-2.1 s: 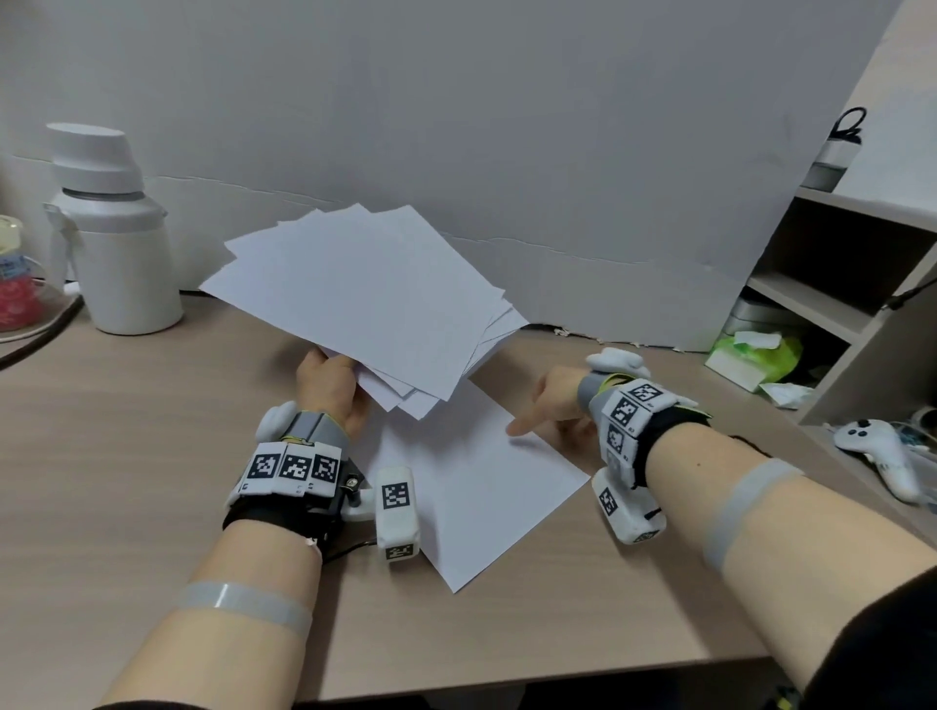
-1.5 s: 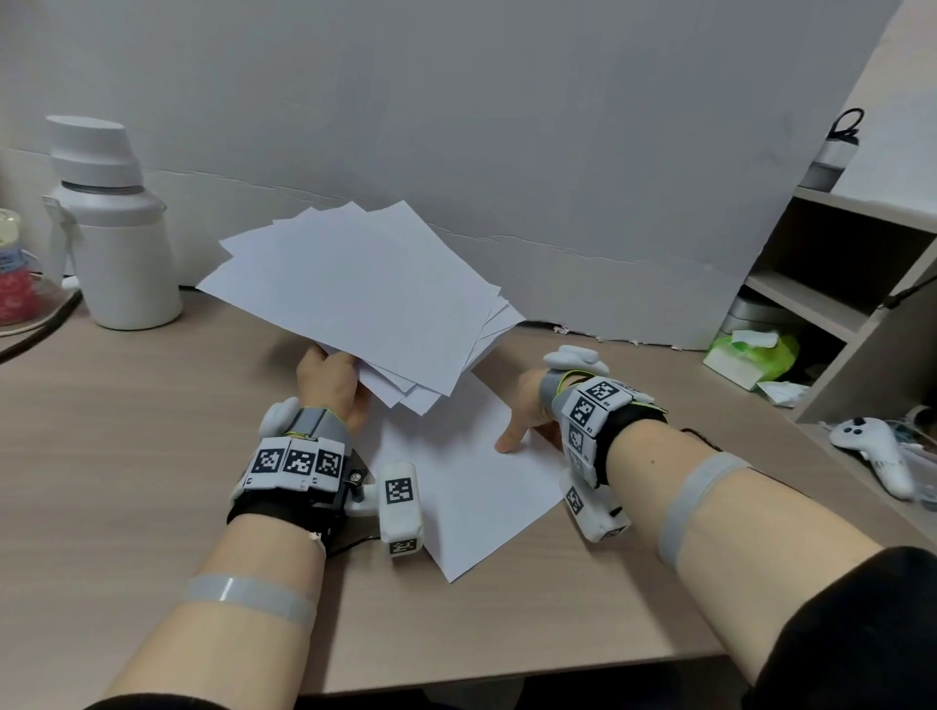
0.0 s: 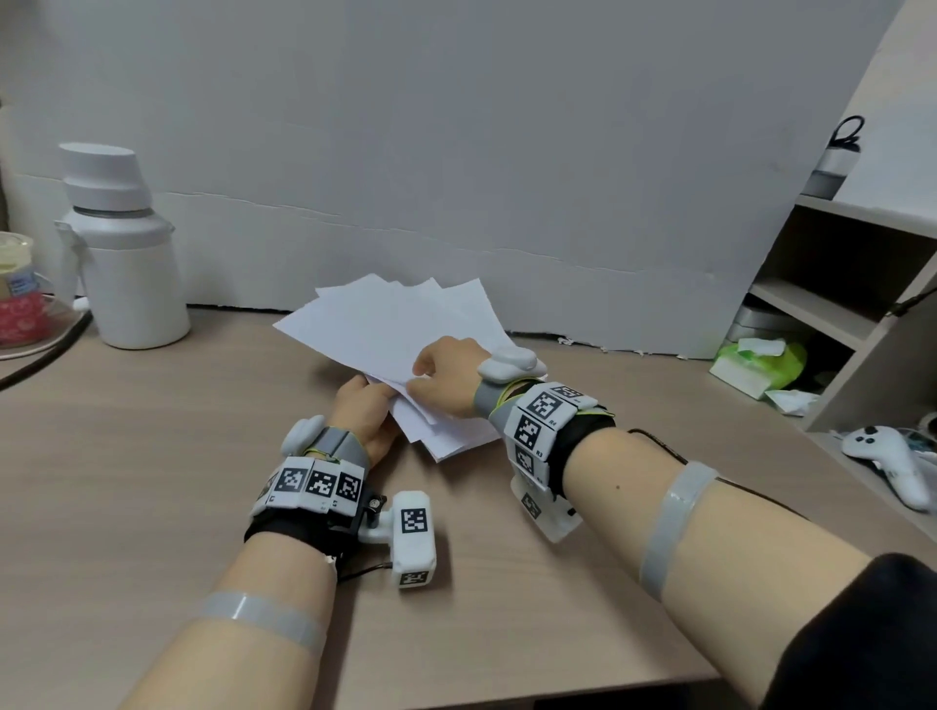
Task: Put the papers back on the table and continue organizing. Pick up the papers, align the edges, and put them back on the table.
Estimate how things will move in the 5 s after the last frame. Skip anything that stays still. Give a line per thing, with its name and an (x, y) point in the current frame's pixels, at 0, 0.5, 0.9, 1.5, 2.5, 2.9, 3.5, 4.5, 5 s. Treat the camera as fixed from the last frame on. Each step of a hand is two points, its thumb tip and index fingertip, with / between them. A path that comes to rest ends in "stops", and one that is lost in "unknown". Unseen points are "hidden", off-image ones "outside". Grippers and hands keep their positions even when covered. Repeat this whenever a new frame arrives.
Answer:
stack of white papers: (403, 344) (421, 370) (438, 377) (537, 293) (517, 298) (522, 284) (516, 302) (508, 246) (518, 333)
left hand: (409, 397)/(409, 374) (410, 379)/(430, 380) (408, 419)/(419, 390) (462, 343)/(473, 326) (476, 272)/(441, 240) (478, 263)/(454, 224) (476, 302)/(453, 278) (441, 284)/(436, 272) (427, 326)/(425, 305)
right hand: (412, 385)/(417, 376) (428, 400)/(435, 419) (489, 388)/(487, 392) (607, 315)/(620, 307) (580, 296)/(605, 276) (593, 279)/(592, 260) (561, 319)/(574, 302) (587, 311)/(602, 291) (602, 333)/(613, 316)

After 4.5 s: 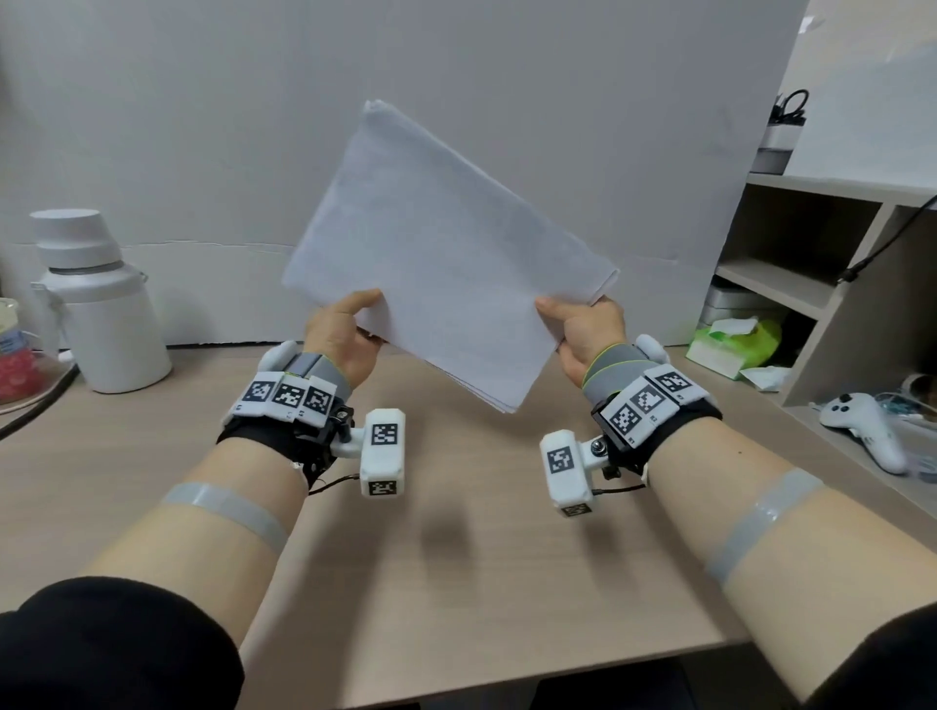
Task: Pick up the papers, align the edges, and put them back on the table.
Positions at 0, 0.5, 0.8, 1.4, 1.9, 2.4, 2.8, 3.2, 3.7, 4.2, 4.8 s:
stack of white papers: (447, 256) (469, 337) (477, 347) stops
left hand: (388, 299)/(384, 289) (382, 340)/(378, 320) (402, 332)/(382, 305) (397, 341)/(391, 320) (392, 356)/(384, 341) (394, 313)/(366, 280) (400, 311)/(404, 266) (397, 306)/(400, 262) (395, 346)/(389, 330) (391, 375)/(394, 355) (387, 371)/(386, 341)
right hand: (531, 309)/(544, 289) (548, 328)/(560, 311) (545, 343)/(566, 321) (571, 335)/(569, 318) (563, 358)/(590, 338) (580, 327)/(608, 293) (581, 321)/(580, 270) (581, 317)/(580, 274) (569, 352)/(571, 337) (571, 366)/(575, 356) (562, 361)/(565, 352)

